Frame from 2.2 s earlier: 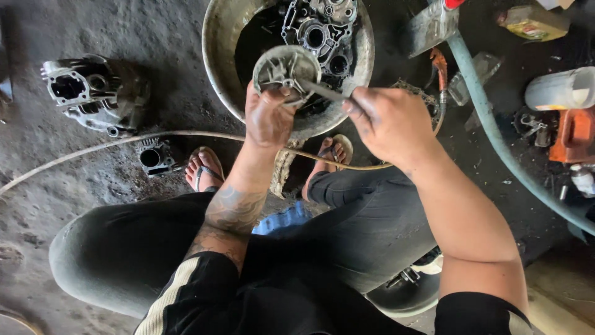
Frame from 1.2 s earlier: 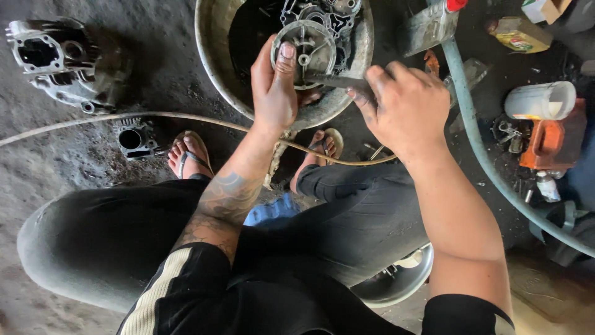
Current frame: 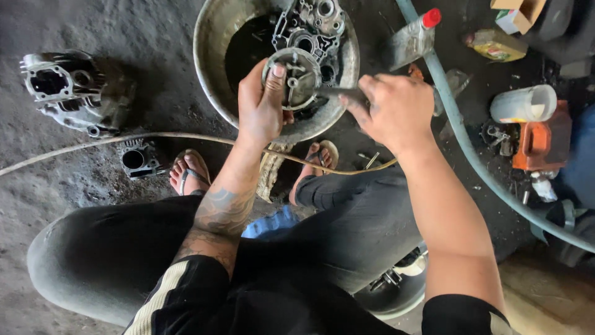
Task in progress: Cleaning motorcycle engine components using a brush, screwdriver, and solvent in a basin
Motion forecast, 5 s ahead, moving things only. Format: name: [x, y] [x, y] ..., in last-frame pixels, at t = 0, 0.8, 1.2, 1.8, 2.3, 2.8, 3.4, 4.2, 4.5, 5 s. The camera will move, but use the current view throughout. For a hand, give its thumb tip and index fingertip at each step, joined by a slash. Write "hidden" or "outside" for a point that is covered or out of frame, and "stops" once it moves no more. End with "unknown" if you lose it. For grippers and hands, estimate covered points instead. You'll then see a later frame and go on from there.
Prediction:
round metal engine cover: [292, 79] [296, 82] [294, 89] [293, 92] [270, 60] [291, 53] [299, 80] [308, 90] [312, 79] [300, 80]
flat metal scraper blade: [346, 93] [345, 84] [350, 93] [369, 76] [353, 95] [351, 60] [344, 85] [355, 81] [350, 52] [336, 66]
left hand: [279, 64]/[288, 76] [283, 66]/[298, 72] [283, 72]/[298, 79] [283, 75]/[291, 81] [260, 39]/[268, 44] [264, 46]/[271, 18] [268, 68]/[299, 43] [315, 91]/[303, 67] [321, 82]/[314, 49] [311, 70]/[294, 65]
right hand: [340, 98]/[372, 97] [340, 94]/[343, 59] [347, 103]/[334, 90] [367, 91]/[351, 78] [350, 101]/[342, 92] [347, 74]/[338, 73] [345, 98]/[338, 90] [353, 86]/[355, 80] [350, 61]/[350, 50] [330, 75]/[333, 70]

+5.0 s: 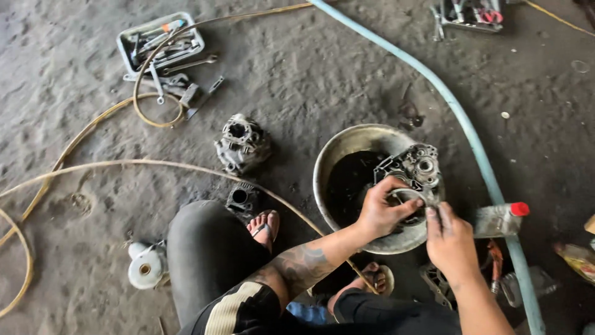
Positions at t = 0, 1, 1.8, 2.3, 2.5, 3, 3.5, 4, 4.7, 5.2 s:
round metal engine cover: [407, 205] [405, 207] [402, 213] [401, 213] [399, 205] [398, 194] [399, 198] [402, 205] [403, 209] [387, 208]
flat metal scraper blade: [436, 209] [431, 208] [432, 217] [432, 218] [432, 219] [418, 228] [409, 226] [403, 232] [405, 236] [397, 231]
left hand: [419, 202]/[407, 193] [416, 199]/[404, 189] [405, 201]/[400, 195] [408, 203]/[404, 196] [406, 195]/[403, 187] [395, 185]/[388, 182] [381, 184]/[393, 184] [389, 187]/[403, 187] [391, 190]/[402, 190] [370, 191]/[379, 184]
right hand: [429, 213]/[432, 211] [429, 211]/[429, 212] [433, 222]/[426, 225] [435, 226]/[430, 230] [434, 225]/[427, 230] [419, 233]/[427, 235] [410, 235]/[423, 232] [395, 239]/[417, 224] [408, 239]/[416, 240] [416, 244]/[410, 224]

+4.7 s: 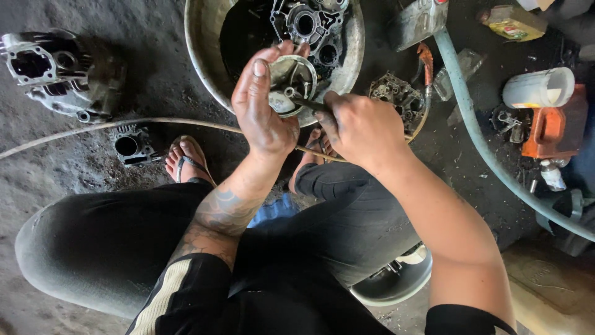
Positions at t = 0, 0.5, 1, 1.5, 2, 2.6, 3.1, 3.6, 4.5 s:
round metal engine cover: [290, 86] [275, 88] [279, 75] [308, 82] [301, 89] [301, 91] [308, 95] [296, 97] [296, 88]
flat metal scraper blade: [316, 106] [308, 101] [323, 99] [356, 83] [341, 92] [332, 101] [340, 99] [323, 110] [332, 88]
left hand: [259, 66]/[276, 55] [239, 76]/[250, 55] [265, 55]/[261, 47] [300, 61]/[293, 78] [296, 67]/[288, 83] [290, 73]/[286, 87] [297, 79]/[293, 91] [280, 87]/[279, 98] [281, 69]/[283, 83]
right hand: [320, 109]/[331, 103] [334, 106]/[320, 84] [319, 111]/[341, 78] [358, 91]/[359, 86] [351, 112]/[355, 89] [330, 108]/[339, 103] [342, 112]/[350, 102] [328, 120]/[329, 107] [335, 100]/[344, 94]

